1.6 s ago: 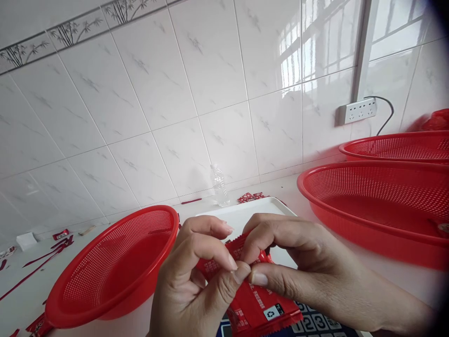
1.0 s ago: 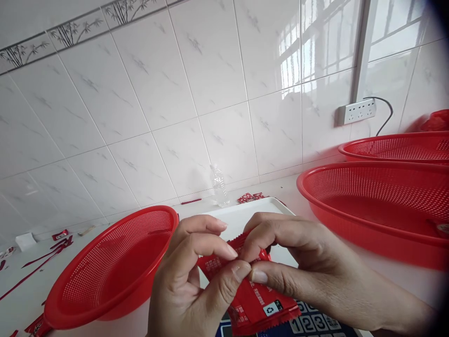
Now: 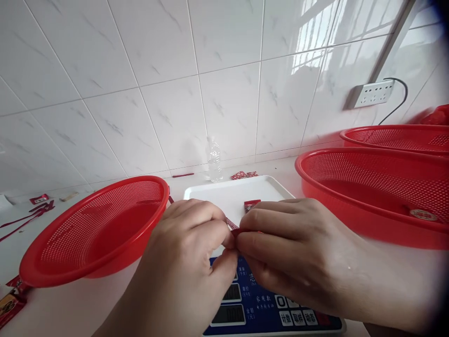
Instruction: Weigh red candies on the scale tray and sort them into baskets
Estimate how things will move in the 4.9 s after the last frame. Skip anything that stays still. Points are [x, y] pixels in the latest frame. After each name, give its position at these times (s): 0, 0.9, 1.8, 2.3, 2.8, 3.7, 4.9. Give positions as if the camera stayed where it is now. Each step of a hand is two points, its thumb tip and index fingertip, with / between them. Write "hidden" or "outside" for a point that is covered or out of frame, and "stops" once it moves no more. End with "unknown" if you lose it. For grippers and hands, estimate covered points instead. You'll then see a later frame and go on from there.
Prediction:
large red snack packet with gold print: [236, 233] [243, 232] [264, 296] [265, 296] [258, 290] [267, 294] [270, 288]
left hand: [221, 235]/[228, 257] [243, 253]/[238, 264] [261, 268]/[237, 284] [248, 267]/[242, 278] [255, 263]/[231, 273] [262, 273]/[231, 274] [262, 263]/[249, 250]
right hand: [247, 247]/[249, 264] [264, 229]/[259, 249] [249, 273]/[250, 286] [248, 276]/[251, 284] [250, 289]/[244, 273] [253, 298]/[253, 288] [264, 293]/[257, 279]

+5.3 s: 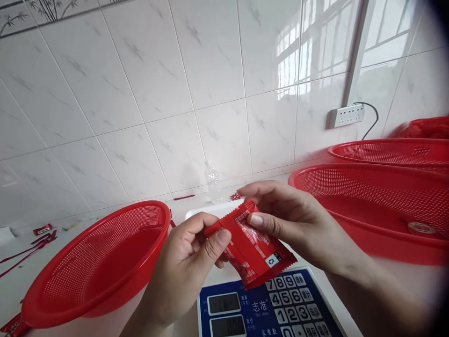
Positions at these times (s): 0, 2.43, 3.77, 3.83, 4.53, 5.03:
large red snack packet with gold print: [248, 245] [215, 240] [251, 255] [253, 257] [245, 246] [241, 197]
left hand: [231, 225]/[231, 241] [213, 241]/[206, 228] [238, 263]/[223, 231] [240, 266]/[224, 232] [234, 248]/[229, 229] [244, 187]/[244, 190]
right hand: [247, 215]/[239, 197] [287, 293]/[260, 273] [253, 261]/[255, 257] [254, 260]/[258, 262] [249, 231]/[251, 240] [247, 192]/[246, 198]

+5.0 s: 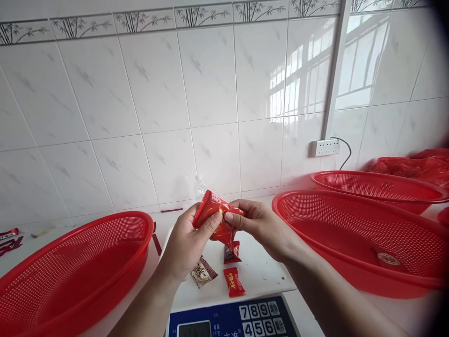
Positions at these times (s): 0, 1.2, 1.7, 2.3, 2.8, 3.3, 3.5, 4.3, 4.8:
large red snack packet with gold print: [219, 217] [210, 224] [211, 224] [216, 234] [214, 225] [217, 225] [216, 222] [224, 223] [219, 231]
left hand: [221, 208]/[223, 211] [216, 225]/[218, 220] [212, 218]/[216, 217] [208, 217]/[214, 224] [215, 223]/[213, 217] [221, 232]/[218, 221] [219, 229]/[220, 218] [218, 230]/[220, 236] [221, 234]/[220, 241]
right hand: [222, 214]/[224, 219] [216, 227]/[217, 240] [217, 229]/[225, 244] [223, 220]/[232, 231] [218, 228]/[222, 233] [220, 226]/[222, 230] [220, 231]/[221, 230] [222, 226]/[215, 224] [223, 225]/[224, 209]

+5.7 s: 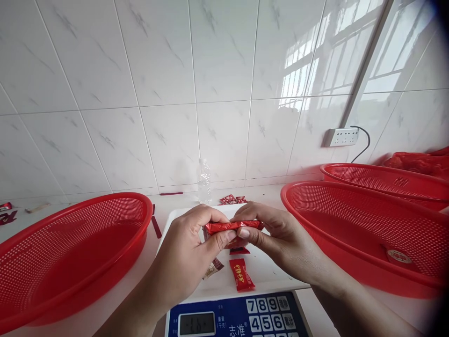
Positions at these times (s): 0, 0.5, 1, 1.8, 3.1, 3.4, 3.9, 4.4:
left hand: [236, 226]/[232, 235] [232, 223]/[231, 231] [232, 223]/[232, 238] [230, 219]/[235, 229] [237, 224]/[234, 222] [234, 225]/[232, 238] [234, 223]/[233, 238] [231, 217]/[235, 220]
right hand: [233, 227]/[234, 235] [236, 224]/[245, 235] [230, 228]/[235, 237] [233, 224]/[238, 235] [238, 217]/[244, 232] [239, 216]/[241, 229] [236, 222]/[239, 236] [244, 215]/[243, 222]

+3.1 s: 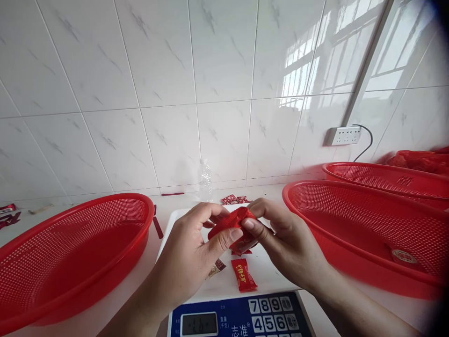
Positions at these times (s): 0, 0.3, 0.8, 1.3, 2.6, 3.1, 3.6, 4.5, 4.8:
large red snack packet with gold print: [235, 229] [235, 225] [236, 228] [239, 224] [239, 223] [243, 223] [244, 222] [240, 227] [240, 230]
left hand: [239, 224]/[236, 222] [235, 225]/[234, 238] [236, 223]/[235, 238] [233, 217]/[237, 220] [236, 220]/[246, 219] [238, 224]/[247, 222] [238, 224]/[235, 227] [235, 225]/[236, 236] [240, 225]/[237, 224]
right hand: [240, 217]/[246, 232] [241, 216]/[243, 229] [237, 221]/[241, 236] [246, 215]/[245, 222] [239, 216]/[237, 219] [240, 219]/[238, 219] [255, 206]/[264, 223] [238, 232]/[240, 233] [237, 221]/[241, 233]

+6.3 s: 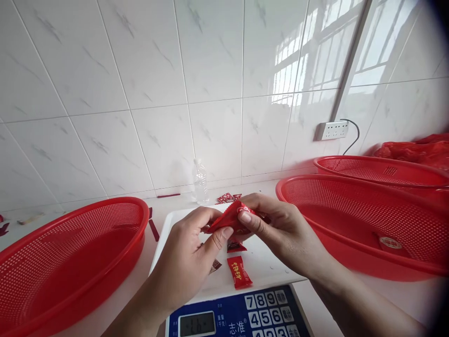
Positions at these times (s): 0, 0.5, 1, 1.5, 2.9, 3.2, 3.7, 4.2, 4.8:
large red snack packet with gold print: [234, 221] [234, 220] [231, 232] [226, 228] [228, 218] [232, 218] [232, 219] [233, 221] [230, 227]
left hand: [232, 224]/[236, 222] [233, 219]/[234, 218] [227, 217]/[230, 226] [221, 212]/[221, 224] [226, 215]/[229, 214] [237, 224]/[232, 214] [225, 220]/[229, 224] [232, 224]/[233, 225] [220, 219]/[228, 226]
right hand: [235, 211]/[232, 221] [241, 205]/[235, 219] [232, 218]/[236, 230] [231, 212]/[242, 224] [238, 208]/[244, 214] [233, 216]/[241, 227] [228, 222]/[234, 225] [231, 220]/[236, 225] [226, 225]/[232, 233]

